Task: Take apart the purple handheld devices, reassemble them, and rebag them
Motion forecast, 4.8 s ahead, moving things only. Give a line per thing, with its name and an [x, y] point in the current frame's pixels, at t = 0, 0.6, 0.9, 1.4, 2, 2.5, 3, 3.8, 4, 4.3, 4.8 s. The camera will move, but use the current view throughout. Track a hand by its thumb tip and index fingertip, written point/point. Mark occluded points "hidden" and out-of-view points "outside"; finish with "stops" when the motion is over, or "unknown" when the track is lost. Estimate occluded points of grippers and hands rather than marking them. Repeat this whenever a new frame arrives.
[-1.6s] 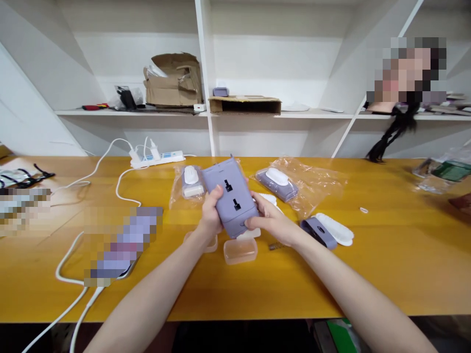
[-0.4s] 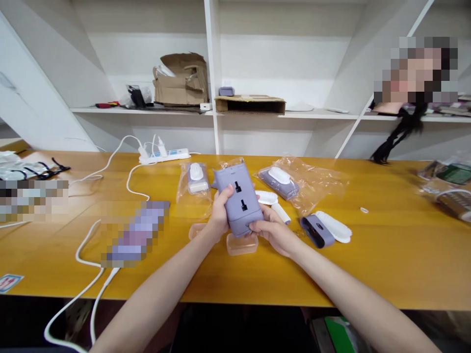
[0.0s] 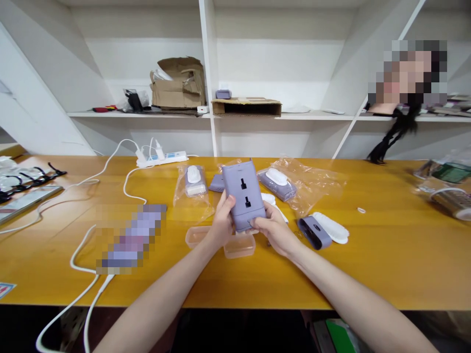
purple handheld device: [244, 196] [238, 198] [238, 196] [238, 195] [237, 193] [236, 190] [230, 187] [254, 215] [252, 221] [249, 220] [250, 216]
white roller with purple ends: [282, 215] [282, 215] [282, 215] [282, 215] [282, 215] [282, 215] [277, 216] [293, 187] [286, 192] [286, 192] [273, 197]
left hand: [234, 192]/[240, 187] [224, 197]/[235, 193] [238, 199]/[236, 191] [241, 194]/[238, 192] [231, 188]/[235, 186] [237, 194]/[234, 187] [239, 197]/[226, 186] [254, 226]/[251, 183] [252, 229]/[255, 187] [249, 224]/[254, 186] [245, 223]/[253, 183]
right hand: [251, 222]/[248, 206] [240, 231]/[239, 215] [242, 228]/[242, 218] [242, 224]/[246, 221] [241, 216]/[246, 213] [242, 211]/[247, 205] [273, 213]/[278, 208] [295, 194]/[303, 164] [288, 196]/[288, 171] [290, 195]/[286, 171] [274, 197]/[269, 185]

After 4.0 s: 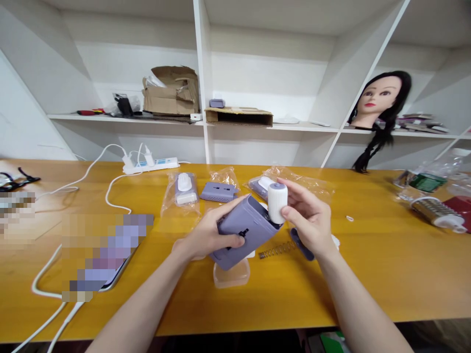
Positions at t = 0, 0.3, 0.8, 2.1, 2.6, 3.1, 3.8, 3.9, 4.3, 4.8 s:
purple handheld device: [244, 232] [241, 232] [241, 227] [241, 219] [239, 224] [237, 221] [239, 221] [239, 221] [235, 223] [226, 221]
white roller with purple ends: [277, 203] [277, 203] [264, 208] [260, 209] [258, 207] [256, 202] [257, 204] [256, 203] [247, 206] [231, 196]
left hand: [244, 241]/[247, 197] [240, 236]/[246, 195] [236, 234]/[244, 193] [238, 232]/[243, 193] [237, 233]/[239, 192] [238, 229]/[236, 189] [235, 229]/[237, 190] [236, 229]/[237, 190] [237, 225]/[244, 195] [227, 220]/[219, 199]
right hand: [280, 207]/[279, 181] [281, 205]/[277, 181] [266, 208]/[261, 194] [263, 210]/[254, 199] [261, 205]/[258, 198] [258, 199]/[256, 193] [259, 204]/[251, 196] [259, 204]/[251, 195] [250, 207]/[245, 198] [239, 220]/[246, 181]

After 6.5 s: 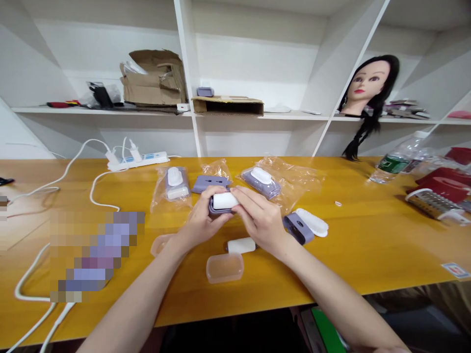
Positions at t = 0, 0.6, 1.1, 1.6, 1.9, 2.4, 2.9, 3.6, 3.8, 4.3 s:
purple handheld device: [223, 205] [227, 208] [220, 208] [222, 204] [228, 195] [201, 189] [205, 199] [218, 210] [228, 220] [231, 218]
white roller with purple ends: [224, 200] [229, 199] [213, 189] [216, 188] [232, 171] [186, 160] [196, 166] [228, 178] [246, 195] [249, 197]
clear plastic cap: [224, 268] [224, 268] [224, 268] [224, 268] [224, 268] [214, 265] [236, 224] [259, 180] [262, 183] [247, 196]
left hand: [230, 212]/[224, 191] [231, 213]/[222, 190] [214, 203]/[209, 181] [212, 202]/[210, 172] [227, 200]/[221, 183] [195, 188]/[180, 164] [191, 188]/[192, 170] [214, 197]/[217, 178] [229, 210]/[232, 183] [234, 215]/[230, 179]
right hand: [238, 204]/[226, 190] [230, 210]/[226, 185] [231, 209]/[229, 180] [237, 205]/[234, 177] [243, 196]/[252, 165] [225, 282]/[201, 256] [222, 238]/[220, 230] [260, 179]/[259, 165] [263, 183]/[256, 166] [246, 204]/[240, 176]

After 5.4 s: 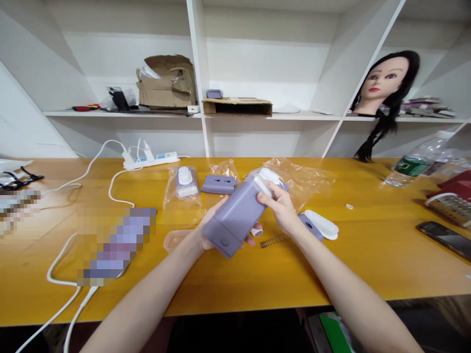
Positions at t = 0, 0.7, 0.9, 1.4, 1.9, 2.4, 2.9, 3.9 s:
purple handheld device: [238, 216] [237, 196] [239, 199] [241, 202] [238, 195] [217, 183] [224, 189] [237, 201]
white roller with purple ends: [263, 187] [245, 165] [247, 169] [251, 171] [245, 164] [214, 145] [230, 155] [253, 168]
clear plastic cap: [265, 185] [246, 164] [249, 168] [253, 170] [246, 164] [218, 143] [233, 154] [254, 168]
clear plastic bag: [311, 177] [311, 177] [311, 177] [314, 175] [321, 166] [245, 183] [257, 188] [264, 182]
left hand: [233, 196]/[257, 209] [234, 198]/[234, 204] [238, 202]/[236, 204] [240, 205]/[239, 206] [235, 201]/[235, 200] [207, 187]/[224, 182] [215, 192]/[219, 186] [228, 200]/[232, 201]
right hand: [257, 193]/[254, 185] [304, 167]/[308, 162] [333, 167]/[331, 166] [319, 185]/[315, 181] [330, 168]/[334, 155] [244, 220]/[236, 188] [260, 203]/[254, 188] [269, 191]/[265, 198]

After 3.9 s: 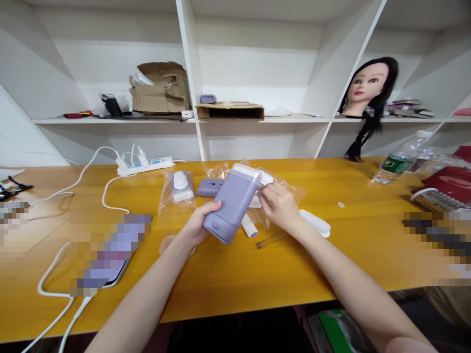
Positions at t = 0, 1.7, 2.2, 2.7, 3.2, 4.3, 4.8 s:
purple handheld device: [232, 203] [235, 214] [235, 209] [247, 211] [253, 198] [248, 194] [248, 192]
clear plastic cap: [247, 171] [249, 189] [247, 182] [260, 180] [266, 169] [255, 168] [241, 163]
clear plastic bag: [255, 184] [251, 168] [246, 163] [267, 169] [269, 179] [247, 199] [249, 206]
left hand: [222, 202]/[226, 203] [231, 208]/[230, 215] [237, 207]/[231, 195] [242, 211]/[236, 196] [239, 211]/[225, 189] [244, 219]/[223, 183] [207, 192]/[226, 182]
right hand: [262, 192]/[259, 199] [265, 197]/[258, 196] [256, 203]/[250, 206] [256, 190]/[254, 187] [262, 193]/[263, 190] [246, 203]/[245, 198] [254, 204]/[253, 205]

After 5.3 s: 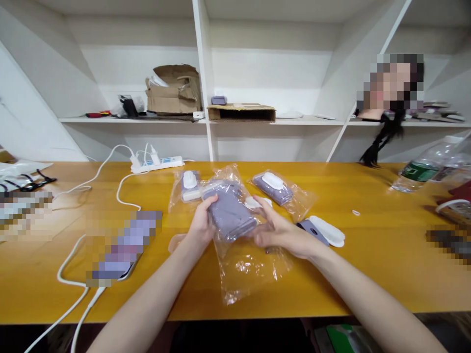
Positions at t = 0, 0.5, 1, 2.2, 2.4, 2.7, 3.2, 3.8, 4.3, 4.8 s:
purple handheld device: [228, 210] [231, 202] [226, 196] [324, 159] [332, 178] [312, 189] [302, 190] stops
clear plastic cap: [212, 187] [220, 176] [212, 171] [300, 144] [314, 168] [293, 179] hidden hidden hidden hidden
clear plastic bag: [237, 235] [242, 226] [236, 209] [341, 171] [340, 187] [322, 196] [315, 198] stops
white roller with purple ends: [258, 231] [258, 231] [258, 231] [258, 231] [258, 231] [258, 231] [258, 231] [259, 231] [255, 233] [243, 216]
purple oval base cover: [313, 232] [313, 232] [313, 232] [313, 232] [313, 232] [313, 232] [313, 232] [313, 232] [309, 239] [292, 237]
metal coil spring: [282, 246] [282, 246] [282, 246] [282, 246] [282, 246] [282, 246] [282, 246] [282, 246] [278, 241] [262, 238]
left hand: [221, 196]/[224, 197] [231, 201]/[234, 200] [226, 196]/[236, 195] [239, 204]/[247, 194] [246, 208]/[249, 203] [250, 217]/[251, 213] [244, 219]/[246, 216] [257, 245]/[268, 227] [251, 239]/[258, 232] [241, 218]/[243, 214]
right hand: [250, 237]/[244, 200] [249, 230]/[249, 192] [246, 227]/[244, 195] [339, 174]/[339, 153] [350, 187]/[342, 170] [330, 198]/[319, 183] [329, 198]/[319, 183] [306, 212]/[293, 208] [312, 241]/[288, 230] [287, 235]/[277, 227]

